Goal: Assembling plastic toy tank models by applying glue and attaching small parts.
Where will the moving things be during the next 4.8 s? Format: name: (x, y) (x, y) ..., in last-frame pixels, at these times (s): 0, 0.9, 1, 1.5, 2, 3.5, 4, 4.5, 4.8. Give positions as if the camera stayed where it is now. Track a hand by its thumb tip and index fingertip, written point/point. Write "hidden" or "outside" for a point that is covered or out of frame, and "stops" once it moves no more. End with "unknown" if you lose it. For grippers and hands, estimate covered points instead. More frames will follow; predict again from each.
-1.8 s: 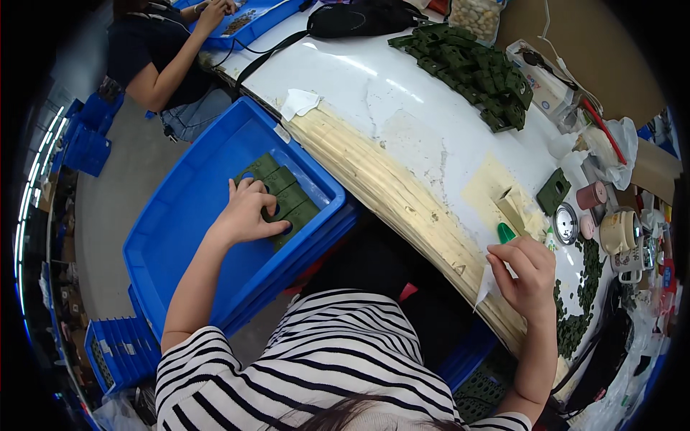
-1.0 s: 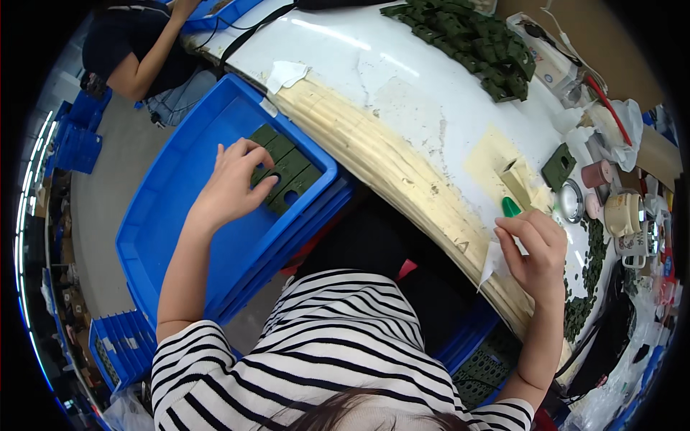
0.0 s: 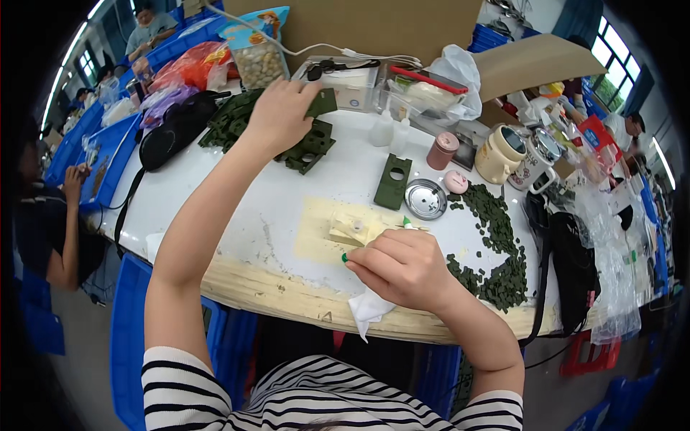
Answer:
white glue bottle with green ends: (414, 226) (419, 263) (416, 262) (480, 220) (438, 207) stops
green plastic tank hull: (319, 103) (335, 161) (335, 164) (367, 214) (366, 228) stops
left hand: (306, 119)/(318, 87) (340, 183)/(329, 147) (341, 189)/(332, 150) (360, 247)/(372, 188) (363, 245)/(381, 210) stops
right hand: (356, 261)/(366, 259) (436, 261)/(416, 251) (432, 262)/(422, 247) (459, 223)/(481, 194) (430, 205)/(434, 189) stops

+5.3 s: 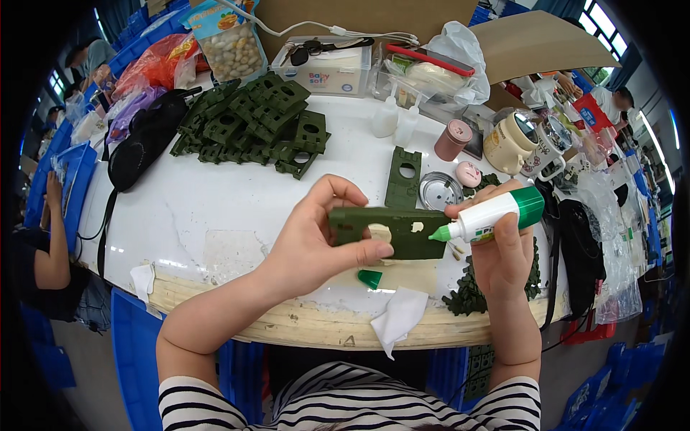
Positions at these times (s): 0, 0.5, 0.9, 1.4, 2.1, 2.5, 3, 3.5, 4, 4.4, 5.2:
white glue bottle with green ends: (491, 215) (467, 238) (440, 246) (442, 246) (441, 246) (441, 244) (445, 246) (440, 249) (440, 249) (456, 241) (463, 234)
green plastic tank hull: (388, 233) (384, 289) (386, 294) (385, 293) (385, 293) (385, 291) (384, 293) (384, 293) (385, 294) (384, 288) (376, 288)
left hand: (380, 244)/(370, 204) (395, 288)/(399, 257) (398, 294)/(408, 254) (392, 296)/(408, 255) (393, 295)/(408, 255) (393, 296)/(407, 254) (393, 295)/(408, 254) (398, 290)/(409, 255) (393, 294)/(408, 257) (392, 288)/(405, 252) (387, 281)/(396, 249)
right hand: (506, 219)/(486, 198) (477, 252)/(458, 220) (432, 263)/(435, 226) (431, 263)/(435, 225) (428, 261)/(433, 228) (429, 263)/(436, 226) (438, 262)/(438, 226) (431, 267)/(431, 232) (429, 268)/(428, 235) (465, 258)/(455, 220) (466, 247)/(459, 216)

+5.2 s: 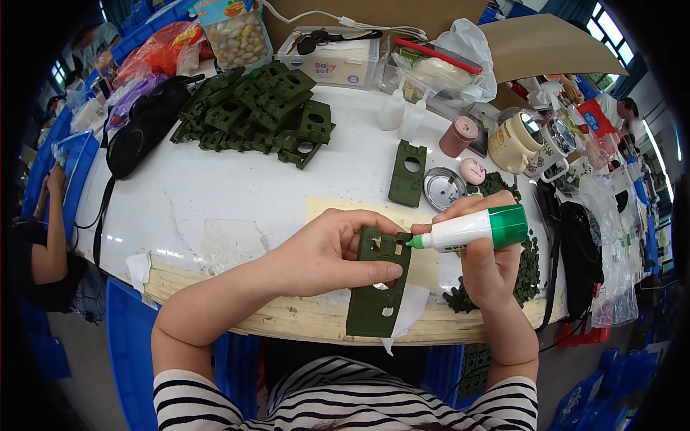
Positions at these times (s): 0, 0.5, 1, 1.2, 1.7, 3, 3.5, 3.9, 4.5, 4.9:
white glue bottle with green ends: (470, 231) (469, 232) (468, 234) (468, 235) (468, 234) (467, 239) (465, 239) (467, 238) (483, 224) (475, 227)
green plastic tank hull: (378, 282) (378, 283) (376, 282) (376, 283) (376, 284) (376, 283) (376, 282) (377, 282) (286, 231) (283, 228)
left hand: (390, 275)/(400, 243) (390, 276)/(400, 242) (390, 275)/(400, 245) (391, 275)/(401, 244) (390, 276)/(402, 246) (387, 273)/(402, 243) (384, 270)/(398, 239) (386, 271)/(401, 242) (305, 230)/(310, 201) (309, 203)/(301, 180)
right hand: (474, 243)/(466, 212) (472, 243)/(463, 211) (470, 249)/(463, 216) (467, 251)/(461, 216) (470, 249)/(462, 215) (462, 261)/(458, 220) (459, 259)/(457, 221) (466, 251)/(462, 216) (510, 230)/(479, 206) (502, 234)/(469, 210)

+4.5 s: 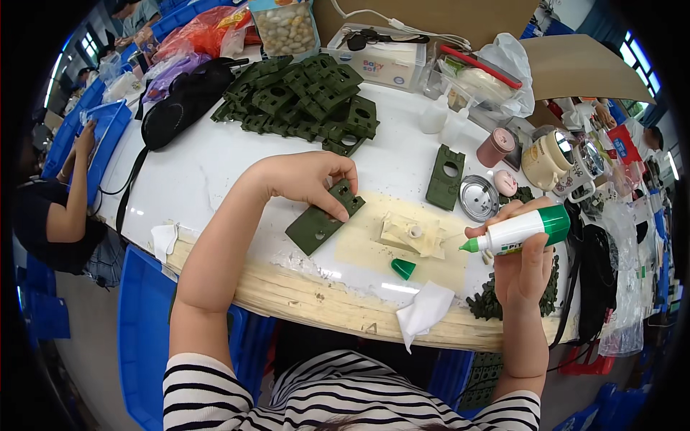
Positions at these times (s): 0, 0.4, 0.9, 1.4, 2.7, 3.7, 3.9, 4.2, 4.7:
white glue bottle with green ends: (517, 232) (509, 233) (508, 244) (499, 256) (512, 228) (539, 263) (532, 261) (519, 232) (521, 233)
green plastic tank hull: (325, 218) (322, 214) (315, 206) stops
green plastic tank hull: hidden hidden hidden hidden hidden (418, 178) (434, 218) (428, 218) (424, 228)
white tissue: (424, 312) (424, 312) (432, 311) (417, 288) (414, 302) stops
left hand: (343, 220)/(350, 192) (350, 194)/(343, 171) (405, 338)/(413, 329) (429, 270)/(433, 273) (407, 217)/(389, 200) (395, 214)/(405, 143) (406, 256)/(429, 190) (410, 258)/(422, 191) (408, 263)/(421, 196)
right hand: (542, 239)/(514, 214) (534, 242)/(504, 218) (525, 256)/(495, 227) (489, 286)/(490, 236) (536, 217)/(506, 204) (519, 300)/(548, 237) (540, 287)/(538, 233) (534, 243)/(522, 212) (519, 247)/(522, 212)

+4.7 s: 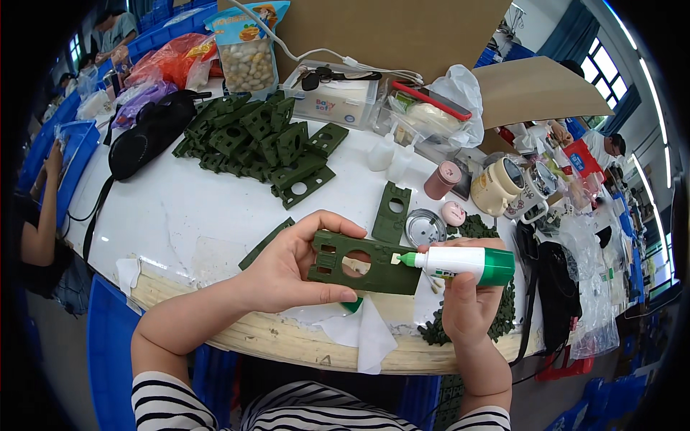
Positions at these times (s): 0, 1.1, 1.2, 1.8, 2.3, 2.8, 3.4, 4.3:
white glue bottle with green ends: (459, 264) (453, 263) (453, 263) (455, 264) (452, 266) (452, 267) (452, 267) (444, 278)
green plastic tank hull: (364, 265) (363, 266) (363, 266) (362, 264) (363, 265) (363, 265) (363, 265) (350, 314)
right hand: (457, 277)/(461, 243) (447, 280)/(453, 246) (446, 279)/(453, 248) (454, 280)/(455, 246) (446, 280)/(447, 252) (445, 283)/(453, 250) (446, 283)/(453, 250) (454, 299)/(444, 259)

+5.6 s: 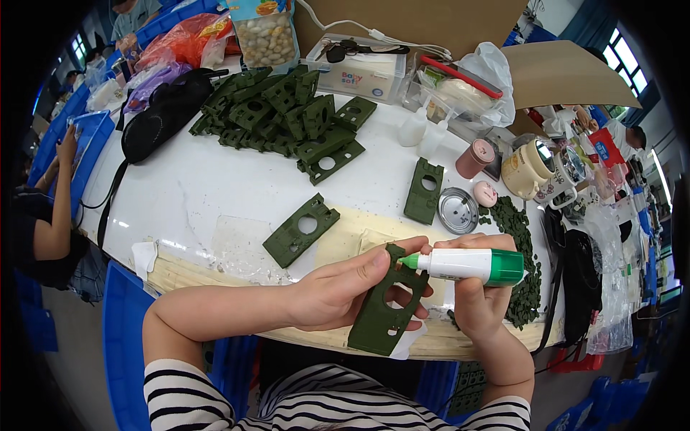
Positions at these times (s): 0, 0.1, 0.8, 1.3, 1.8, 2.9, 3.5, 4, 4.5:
white glue bottle with green ends: (465, 264) (480, 260) (474, 262) (467, 254) (465, 257) (465, 259) stops
left hand: (386, 248)/(425, 246) (384, 244)/(423, 240) (382, 236)/(419, 232) (392, 252)/(423, 240) (390, 251)/(423, 241) unknown
right hand: (465, 286)/(470, 241) (486, 281)/(482, 236) (486, 282)/(470, 242) (462, 272)/(467, 236) (457, 277)/(466, 237) (456, 277)/(467, 238) (459, 282)/(463, 242) (455, 283)/(462, 240) (454, 283)/(463, 240)

